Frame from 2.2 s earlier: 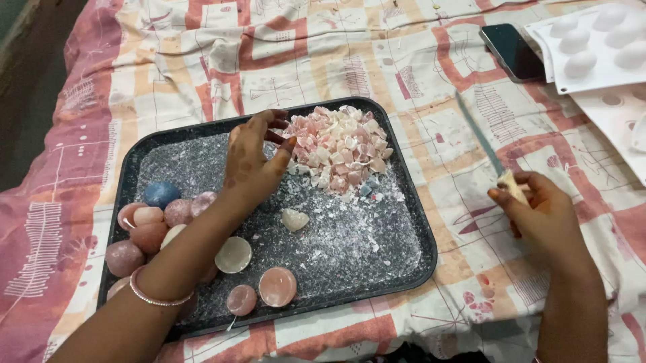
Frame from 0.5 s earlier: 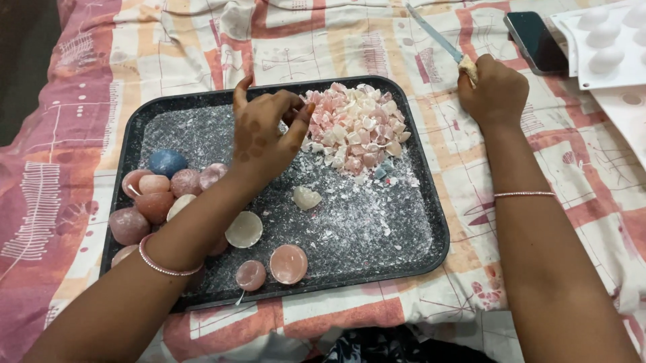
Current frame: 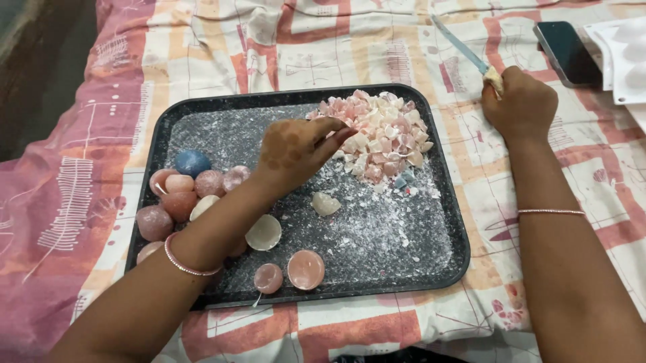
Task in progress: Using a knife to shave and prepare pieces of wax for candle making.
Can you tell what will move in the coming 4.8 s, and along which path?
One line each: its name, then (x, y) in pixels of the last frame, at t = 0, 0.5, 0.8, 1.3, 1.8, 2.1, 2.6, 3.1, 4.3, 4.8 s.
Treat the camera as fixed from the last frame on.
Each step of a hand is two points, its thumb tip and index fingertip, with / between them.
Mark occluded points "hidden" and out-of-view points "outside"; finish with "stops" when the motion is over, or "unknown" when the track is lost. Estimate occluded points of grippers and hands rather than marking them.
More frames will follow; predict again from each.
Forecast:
knife with pale handle: (478, 64) (483, 63) (483, 61) (411, 66) (410, 87) (434, 85) (409, 102) (379, 121) (383, 127) (383, 127)
white wax chunk: (325, 204) (325, 204) (325, 204) (342, 200) (385, 154) (370, 144) (364, 144) (360, 140) (377, 147) (376, 148)
left hand: (350, 135)/(343, 130) (343, 132)/(343, 123) (341, 128)/(341, 107) (349, 221)/(327, 181) (387, 174)/(390, 141) (375, 163)/(377, 131) (373, 150)/(378, 140) (369, 149)/(367, 125) (370, 149)/(380, 133) (364, 153)/(377, 135)
right hand: (489, 84)/(506, 93) (492, 83)/(508, 92) (493, 81)/(509, 89) (437, 79)/(451, 77) (417, 120)/(418, 106) (436, 114)/(439, 99) (420, 111)/(418, 124) (396, 126)/(413, 145) (371, 168)/(405, 142) (373, 162)/(411, 143)

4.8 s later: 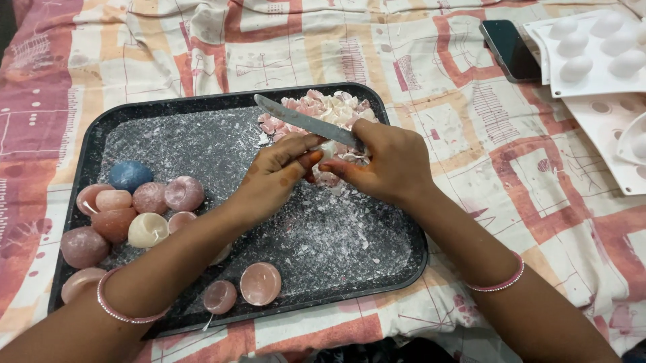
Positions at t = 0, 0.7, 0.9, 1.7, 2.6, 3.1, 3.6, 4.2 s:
knife with pale handle: (331, 132) (321, 141) (321, 136) (320, 132) (323, 133) (321, 137) (319, 140) (317, 145)
left hand: (315, 159)/(328, 139) (317, 167)/(329, 165) (314, 162)/(328, 154) (313, 159)/(327, 144) (312, 156)/(323, 147) (311, 157)/(322, 153) (310, 160)/(322, 157) (309, 156)/(320, 163)
right hand: (323, 169)/(361, 147) (322, 172)/(352, 163) (325, 164)/(350, 158) (326, 160)/(349, 158) (324, 155)/(354, 164) (322, 159)/(354, 165) (323, 164)/(351, 163) (315, 181)/(352, 169)

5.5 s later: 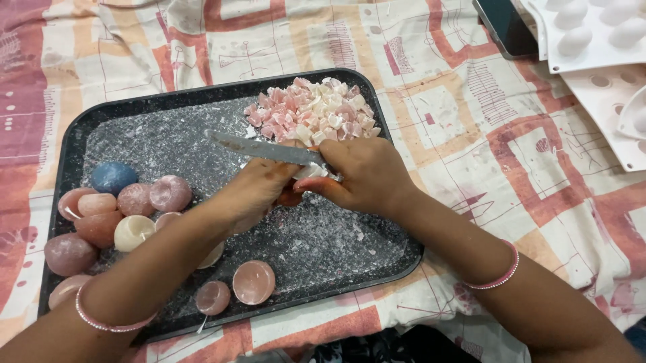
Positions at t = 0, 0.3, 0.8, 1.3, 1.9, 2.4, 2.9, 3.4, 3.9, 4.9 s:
knife with pale handle: (293, 155) (291, 145) (288, 134) (287, 155) (281, 166) (283, 141) (285, 145) (284, 142) (277, 150) (331, 99)
white wax chunk: (309, 172) (305, 165) (298, 157) (303, 172) (301, 181) (302, 164) (307, 167) (301, 161) (297, 161) (292, 152)
left hand: (300, 154)/(304, 174) (293, 140)/(306, 164) (278, 135)/(295, 141) (293, 136)/(311, 152) (300, 146)/(309, 174) (292, 142)/(305, 153) (298, 159)/(302, 168) (291, 148)/(302, 160) (289, 140)/(296, 164) (293, 146)/(305, 155)
right hand: (299, 191)/(328, 166) (293, 182)/(329, 164) (284, 174)/(326, 166) (292, 190)/(334, 170) (290, 202)/(324, 173) (293, 179)/(321, 173) (299, 177)/(322, 170) (299, 173)/(319, 168) (296, 171)/(323, 178) (342, 118)/(353, 148)

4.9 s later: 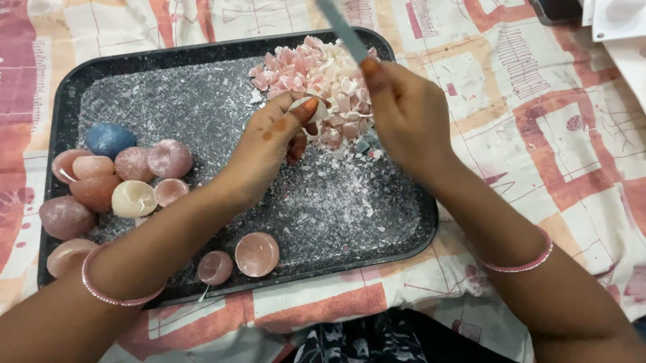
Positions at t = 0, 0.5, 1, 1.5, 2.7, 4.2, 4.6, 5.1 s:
knife with pale handle: (355, 45) (457, 46) (412, 61) (363, 79) (335, 87) (320, 98) (321, 107) (316, 113)
white wax chunk: (308, 108) (307, 112) (302, 114) (302, 116) (294, 111) (330, 125) (333, 134) (333, 136)
left hand: (309, 100)/(321, 112) (304, 107)/(313, 105) (290, 103)/(299, 112) (287, 101)/(295, 107) (296, 99)/(298, 99) (321, 120)/(329, 96) (320, 128)/(330, 126) (326, 135)/(331, 145)
right hand: (367, 68)/(375, 106) (445, 21)/(449, 60) (381, 72)/(389, 104) (382, 88)/(372, 115) (322, 110)/(361, 112) (315, 143)/(354, 117) (316, 151)/(355, 123) (321, 159)/(356, 130)

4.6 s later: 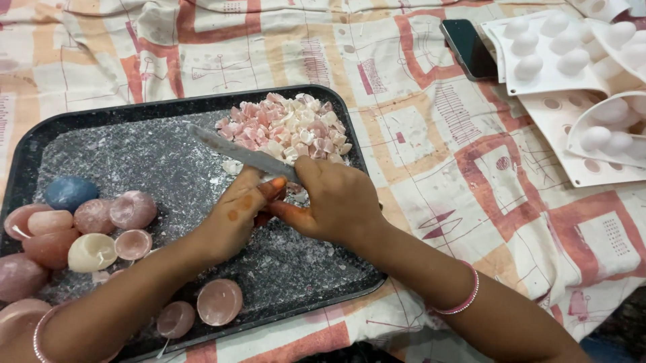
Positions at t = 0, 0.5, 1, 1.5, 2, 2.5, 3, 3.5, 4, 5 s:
knife with pale handle: (273, 166) (268, 172) (270, 165) (268, 173) (266, 172) (270, 178) (264, 165) (264, 159) (278, 154) (292, 141)
white wax chunk: (286, 189) (285, 191) (277, 188) (282, 194) (277, 189) (282, 196) (282, 189) (283, 182) (283, 175) (295, 168)
left hand: (273, 183)/(284, 180) (279, 190)/(285, 198) (293, 195)/(294, 160) (295, 201)/(299, 192) (288, 194)/(293, 193) (290, 199)/(290, 219) (286, 178)/(280, 213) (280, 173)/(289, 176) (276, 170)/(288, 165) (293, 201)/(285, 155)
right hand: (269, 206)/(305, 179) (274, 213)/(305, 186) (284, 202)/(305, 184) (290, 208)/(304, 185) (281, 202)/(301, 180) (277, 210)/(306, 189) (283, 205)/(296, 179) (278, 199)/(294, 180) (284, 185)/(307, 178) (292, 180)/(290, 171)

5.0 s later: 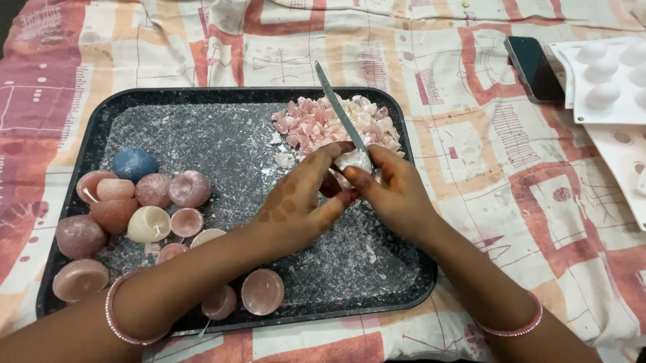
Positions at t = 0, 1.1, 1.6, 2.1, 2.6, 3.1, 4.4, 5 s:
knife with pale handle: (353, 134) (333, 154) (329, 157) (330, 153) (330, 153) (322, 158) (332, 153) (390, 135)
white wax chunk: (353, 162) (337, 183) (336, 188) (338, 182) (334, 178) (337, 184) (330, 178) (320, 156)
left hand: (348, 195)/(344, 147) (327, 166)/(344, 166) (334, 164)/(338, 175) (332, 164)/(344, 168) (325, 160)/(342, 159) (329, 170)/(337, 178) (318, 157)/(328, 170) (319, 168)/(323, 146)
right hand: (349, 174)/(345, 165) (323, 198)/(352, 182) (325, 197)/(357, 192) (328, 188)/(353, 187) (322, 185)/(352, 191) (328, 186)/(347, 187) (336, 177)/(353, 181) (412, 127)/(374, 164)

